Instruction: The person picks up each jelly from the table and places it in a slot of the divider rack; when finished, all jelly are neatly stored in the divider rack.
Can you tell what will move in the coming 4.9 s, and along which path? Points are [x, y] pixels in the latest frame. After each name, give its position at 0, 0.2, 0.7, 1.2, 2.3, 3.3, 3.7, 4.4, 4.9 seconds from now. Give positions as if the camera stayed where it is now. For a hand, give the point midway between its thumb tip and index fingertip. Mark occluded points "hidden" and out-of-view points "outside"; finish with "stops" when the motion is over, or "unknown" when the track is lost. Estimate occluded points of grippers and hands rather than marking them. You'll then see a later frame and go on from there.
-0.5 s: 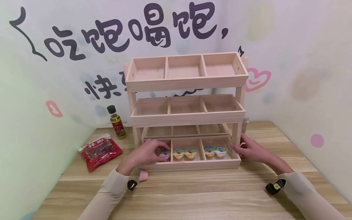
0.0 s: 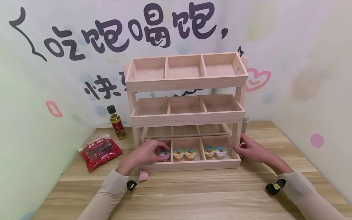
pink jelly cup: [143, 175] [143, 175] [143, 175] [143, 175] [145, 177] [154, 157] [152, 150] [154, 151] [154, 155]
left hand: [168, 155] [168, 156] [166, 155] [157, 159] [146, 176] [159, 159] [158, 150] [158, 149] [158, 153]

